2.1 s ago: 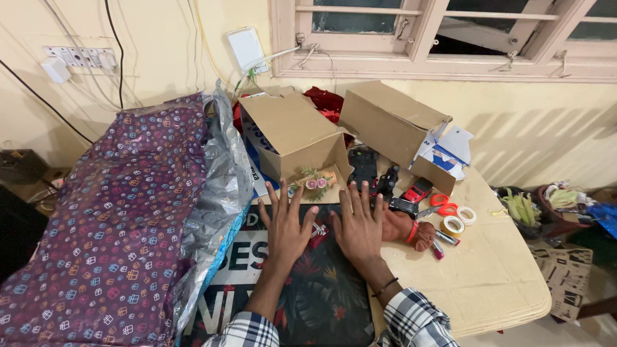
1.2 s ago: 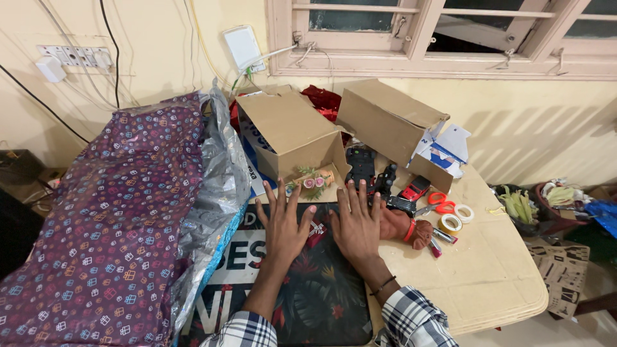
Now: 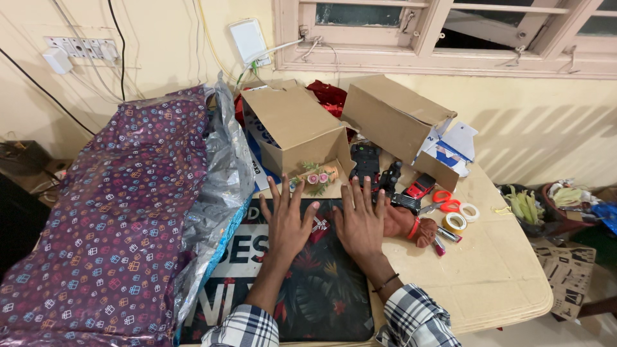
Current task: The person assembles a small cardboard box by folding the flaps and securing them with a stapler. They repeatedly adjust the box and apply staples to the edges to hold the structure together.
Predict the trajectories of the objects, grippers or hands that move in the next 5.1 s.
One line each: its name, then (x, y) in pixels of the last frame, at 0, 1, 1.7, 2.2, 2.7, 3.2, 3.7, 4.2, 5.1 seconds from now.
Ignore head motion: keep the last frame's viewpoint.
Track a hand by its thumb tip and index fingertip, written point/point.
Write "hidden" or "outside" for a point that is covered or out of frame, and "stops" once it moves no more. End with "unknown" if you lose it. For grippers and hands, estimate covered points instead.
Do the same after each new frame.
small maroon gift box: (320, 228) (320, 228) (315, 235) (340, 222) (351, 220) (372, 203) (380, 210) hidden hidden
rust-brown cloth bundle with red band: (407, 226) (407, 226) (407, 226) (407, 226) (409, 225) (415, 220) (424, 217) (437, 225) (437, 225)
black and red toy car: (364, 160) (364, 160) (364, 160) (364, 160) (364, 160) (364, 160) (381, 169) (385, 176) (385, 176)
left hand: (316, 205)/(300, 181) (313, 226)/(300, 201) (299, 206)/(280, 180) (309, 212)/(293, 190) (357, 241)/(342, 200) (377, 218)/(365, 180) (382, 224)/(381, 184) (307, 192)/(298, 173) (300, 159)/(264, 131)
right hand: (336, 208)/(347, 185) (369, 221)/(369, 210) (310, 257)/(318, 223) (335, 244)/(349, 210) (373, 237)/(390, 197) (387, 231)/(413, 188) (398, 232)/(424, 188) (338, 211)/(337, 187) (346, 200)/(340, 173)

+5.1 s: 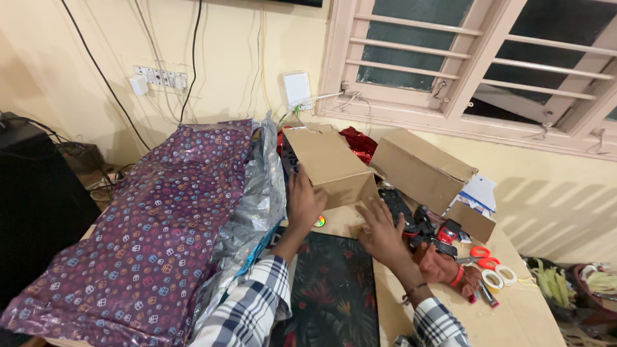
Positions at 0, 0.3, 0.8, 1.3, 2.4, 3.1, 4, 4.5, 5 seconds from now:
brown cardboard box with blue Nachos print inside: (328, 169) (327, 171) (331, 164) (357, 153) (363, 192) (361, 193) (319, 218) (308, 229) (308, 230)
silver and blue foil wrapping sheet: (258, 202) (258, 202) (258, 202) (258, 202) (245, 215) (220, 216) (201, 311) stops
left hand: (326, 191)/(300, 161) (324, 188)/(318, 170) (323, 189)/(320, 176) (334, 193)/(333, 175) (265, 243)/(264, 218) (241, 210)/(242, 206) (286, 290)/(278, 266) (324, 309)/(307, 285) (282, 274)/(284, 260)
right hand: (362, 235)/(360, 209) (363, 213)/(378, 189) (361, 198)/(380, 175) (393, 203)/(428, 172) (419, 228)/(433, 212) (424, 223)/(430, 207) (389, 175)/(387, 165) (361, 188)/(359, 175) (385, 232)/(386, 218)

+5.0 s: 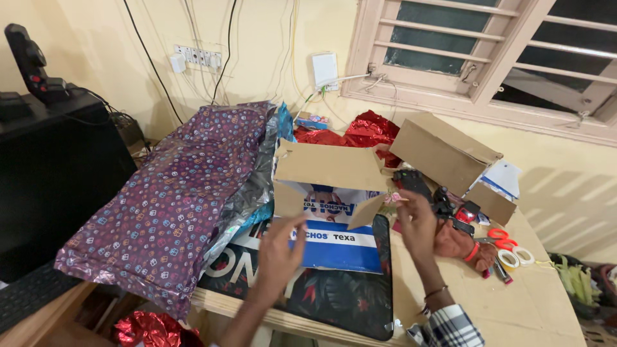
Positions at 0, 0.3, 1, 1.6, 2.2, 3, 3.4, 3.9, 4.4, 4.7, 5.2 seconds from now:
brown cardboard box with blue Nachos print inside: (329, 193) (329, 193) (331, 187) (355, 169) (342, 202) (344, 188) (357, 148) (372, 163) (376, 164) (360, 174) (351, 166)
left hand: (303, 228)/(306, 215) (282, 206)/(291, 187) (293, 175)/(289, 169) (317, 121)/(316, 106) (321, 149)/(306, 124) (319, 186)/(312, 165) (301, 158)/(301, 136) (317, 180)/(318, 157) (326, 163)/(321, 143) (333, 196)/(320, 167) (353, 209)/(335, 164)
right hand: (400, 205)/(402, 193) (370, 223)/(364, 206) (381, 202)/(385, 191) (394, 219)/(404, 201) (350, 250)/(348, 244) (416, 219)/(392, 225) (445, 215)/(413, 204) (413, 208)/(407, 198) (402, 202)/(419, 177) (386, 218)/(390, 184) (364, 228)/(374, 195)

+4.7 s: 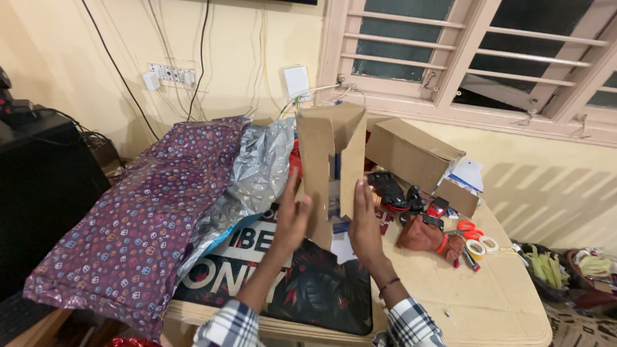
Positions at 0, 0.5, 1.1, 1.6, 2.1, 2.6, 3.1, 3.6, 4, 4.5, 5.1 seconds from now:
brown cardboard box with blue Nachos print inside: (331, 173) (323, 168) (310, 162) (334, 164) (333, 181) (310, 176) (316, 177) (319, 178) (306, 174) stops
left hand: (308, 197)/(294, 171) (328, 208)/(307, 167) (312, 191)/(290, 150) (322, 185)/(343, 145) (314, 205)/(328, 170) (290, 195)/(273, 168) (286, 203)/(284, 184) (290, 202)/(285, 184) (277, 195)/(250, 163) (279, 199)/(257, 174) (280, 201)/(263, 181)
right hand: (360, 214)/(360, 181) (342, 226)/(348, 194) (327, 210)/(327, 181) (356, 196)/(380, 181) (364, 223)/(362, 216) (335, 219)/(338, 211) (341, 213)/(370, 201) (333, 208)/(376, 182) (346, 204)/(352, 192) (352, 207)/(356, 198) (362, 207)/(361, 191)

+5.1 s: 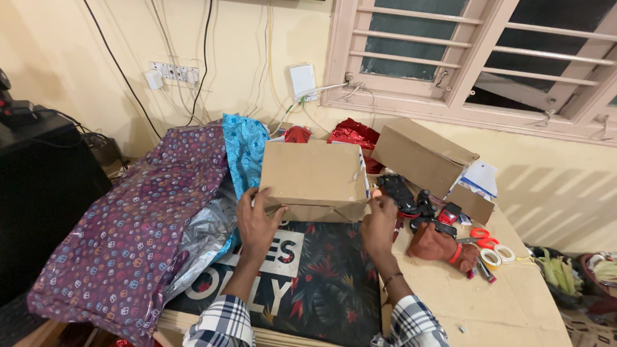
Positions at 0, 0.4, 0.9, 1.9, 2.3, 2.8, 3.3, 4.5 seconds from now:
brown cardboard box with blue Nachos print inside: (313, 180) (314, 181) (314, 183) (332, 195) (336, 197) (335, 195) (336, 194) (330, 191)
small wooden vase with pink flowers: (376, 195) (376, 198) (370, 210) hidden hidden hidden hidden hidden
left hand: (285, 209)/(267, 189) (285, 210)/(267, 191) (285, 210)/(268, 190) (303, 226)/(274, 191) (273, 237)/(268, 218) (293, 233)/(288, 217) (297, 218)/(298, 197) (308, 231)/(300, 194)
right hand: (371, 216)/(370, 199) (372, 209)/(381, 191) (377, 218)/(379, 197) (331, 226)/(340, 199) (336, 220)/(342, 203) (335, 220)/(340, 205) (336, 221)/(340, 202) (376, 254)/(371, 246)

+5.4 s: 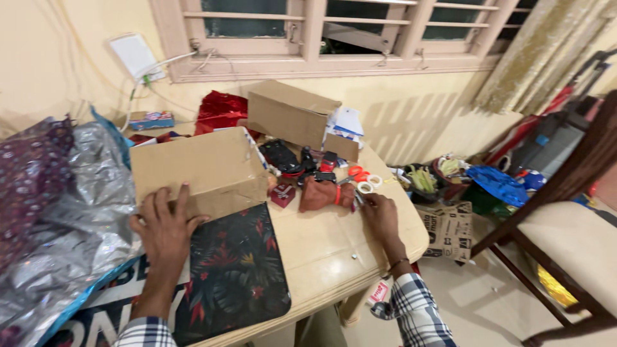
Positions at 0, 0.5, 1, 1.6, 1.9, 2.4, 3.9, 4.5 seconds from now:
pink and silver stapler: (358, 200) (360, 202) (364, 184) (296, 192) (245, 196) (214, 195) (230, 194) (232, 199)
left hand: (207, 220)/(185, 187) (209, 220)/(185, 191) (208, 220)/(185, 189) (210, 222)/(193, 190) (209, 223)/(201, 190) (194, 216)/(171, 196) (234, 214)/(224, 190) (230, 217)/(220, 193)
right hand: (365, 205)/(366, 197) (368, 204)/(368, 197) (366, 196)/(372, 191) (323, 193)/(322, 185) (295, 185)/(287, 183) (262, 191)/(257, 185) (241, 207)/(237, 193) (238, 210)/(234, 197)

